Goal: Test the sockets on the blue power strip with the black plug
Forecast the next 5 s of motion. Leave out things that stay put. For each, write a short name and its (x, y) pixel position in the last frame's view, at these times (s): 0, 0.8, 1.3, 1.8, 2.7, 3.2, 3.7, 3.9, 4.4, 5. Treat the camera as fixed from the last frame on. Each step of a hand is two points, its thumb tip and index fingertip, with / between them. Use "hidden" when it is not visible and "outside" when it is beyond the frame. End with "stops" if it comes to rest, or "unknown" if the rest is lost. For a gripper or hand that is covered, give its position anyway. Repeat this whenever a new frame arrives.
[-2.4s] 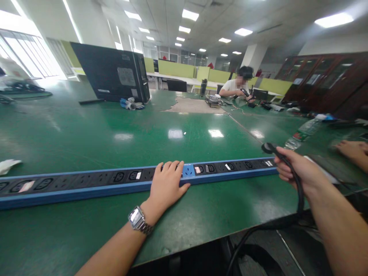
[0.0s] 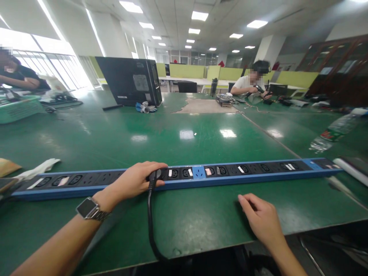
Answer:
black power plug with cable: (155, 176) (199, 170) (199, 171) (197, 172) (233, 168) (280, 163) (276, 166) (297, 153) (202, 170) (166, 156)
left hand: (163, 182)/(167, 168) (204, 177)/(207, 160) (196, 187)/(197, 161) (196, 184)/(197, 164) (197, 187)/(196, 164) (197, 187)/(197, 164) (207, 186)/(204, 152) (208, 185)/(207, 154) (191, 168)/(196, 154) (168, 159)/(167, 144)
right hand: (239, 198)/(241, 209) (229, 188)/(228, 201) (201, 166)/(203, 185) (197, 167)/(198, 185) (241, 161)/(245, 176) (283, 161)/(285, 171) (278, 166)/(278, 171) (301, 155)/(297, 161) (227, 172)/(222, 167) (240, 190)/(232, 197)

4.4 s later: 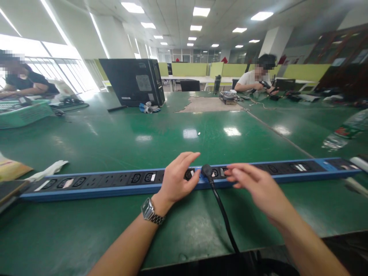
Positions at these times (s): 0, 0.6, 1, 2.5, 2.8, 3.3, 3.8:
black power plug with cable: (207, 171) (170, 157) (156, 175) (240, 169) (238, 170) (289, 166) (277, 156)
left hand: (196, 169)/(200, 155) (172, 161)/(170, 145) (164, 179)/(165, 170) (207, 188)/(206, 166) (207, 188)/(206, 166) (206, 187)/(206, 166) (213, 187)/(210, 157)
right hand: (234, 174)/(228, 168) (248, 192)/(239, 199) (240, 196)/(237, 207) (243, 166)/(247, 181) (246, 167)/(250, 182) (294, 163)/(291, 172) (282, 161)/(276, 171)

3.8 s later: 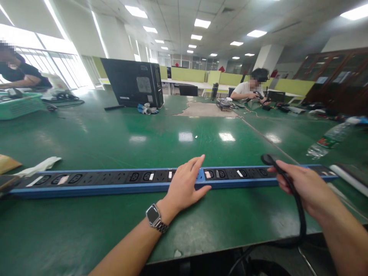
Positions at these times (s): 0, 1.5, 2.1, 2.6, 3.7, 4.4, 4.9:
black power plug with cable: (267, 159) (201, 174) (238, 168) (234, 171) (274, 158) (156, 173) (154, 175)
left hand: (210, 187)/(208, 159) (206, 178)/(204, 167) (200, 187)/(199, 165) (200, 188)/(199, 165) (209, 187)/(205, 156) (164, 175)/(162, 166) (161, 180)/(161, 169)
right hand: (271, 164)/(266, 173) (225, 186)/(221, 198) (242, 168)/(248, 183) (243, 169)/(248, 183) (276, 164)/(277, 177) (242, 196)/(237, 203) (241, 196)/(237, 205)

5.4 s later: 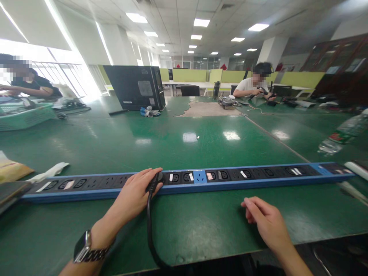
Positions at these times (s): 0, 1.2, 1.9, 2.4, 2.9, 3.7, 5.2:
black power plug with cable: (156, 179) (242, 163) (235, 172) (282, 164) (283, 168) (155, 178) (207, 168)
left hand: (162, 183)/(162, 170) (202, 187)/(201, 166) (203, 187)/(203, 172) (203, 187)/(204, 172) (203, 187)/(203, 167) (164, 178)/(161, 172) (200, 188)/(200, 159)
right hand: (246, 201)/(242, 210) (245, 165)/(242, 178) (237, 169)/(239, 183) (287, 164)/(283, 175) (291, 165)/(291, 177) (246, 199)/(242, 205) (211, 172)/(217, 187)

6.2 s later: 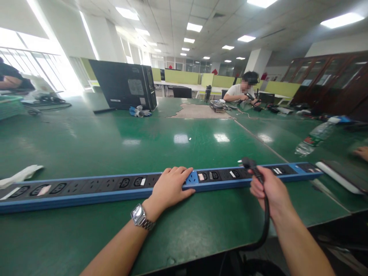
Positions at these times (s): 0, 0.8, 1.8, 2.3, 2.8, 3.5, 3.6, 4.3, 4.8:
black power plug with cable: (248, 163) (267, 169) stops
left hand: (193, 189)/(193, 169) (193, 190)/(193, 169) (193, 191)/(192, 170) (197, 187)/(193, 171) (197, 186)/(193, 171) (197, 188)/(193, 171) (197, 189)/(194, 171) (213, 202)/(209, 198) (217, 214)/(210, 214)
right hand: (253, 165)/(248, 172) (269, 167)/(271, 177) (274, 181)/(274, 189) (278, 182)/(272, 186) (280, 183)/(272, 181) (282, 186)/(280, 183) (282, 186)/(280, 184) (281, 185)/(283, 189) (281, 184)/(285, 191)

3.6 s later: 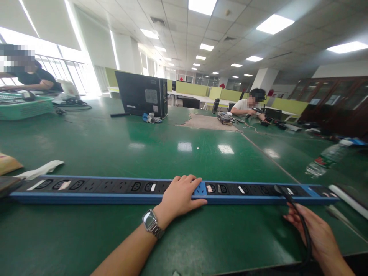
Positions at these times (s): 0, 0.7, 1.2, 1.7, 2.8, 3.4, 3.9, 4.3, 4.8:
black power plug with cable: (279, 189) (279, 189) (279, 189) (278, 189) (196, 167) (152, 152) (164, 174) (165, 180) (183, 172)
left hand: (206, 201)/(203, 182) (222, 217)/(218, 212) (225, 231)/(217, 230) (201, 200)/(191, 179) (172, 167)/(168, 173) (157, 159)/(155, 146) (164, 179)/(170, 171) (167, 184)/(175, 176) (187, 178)/(187, 165)
right hand: (295, 209)/(292, 206) (293, 207)/(295, 212) (293, 206)/(298, 215) (288, 200)/(286, 206) (196, 177)/(195, 189) (172, 217)/(174, 219) (173, 213)/(175, 216) (173, 213)/(176, 216) (204, 178)/(203, 190)

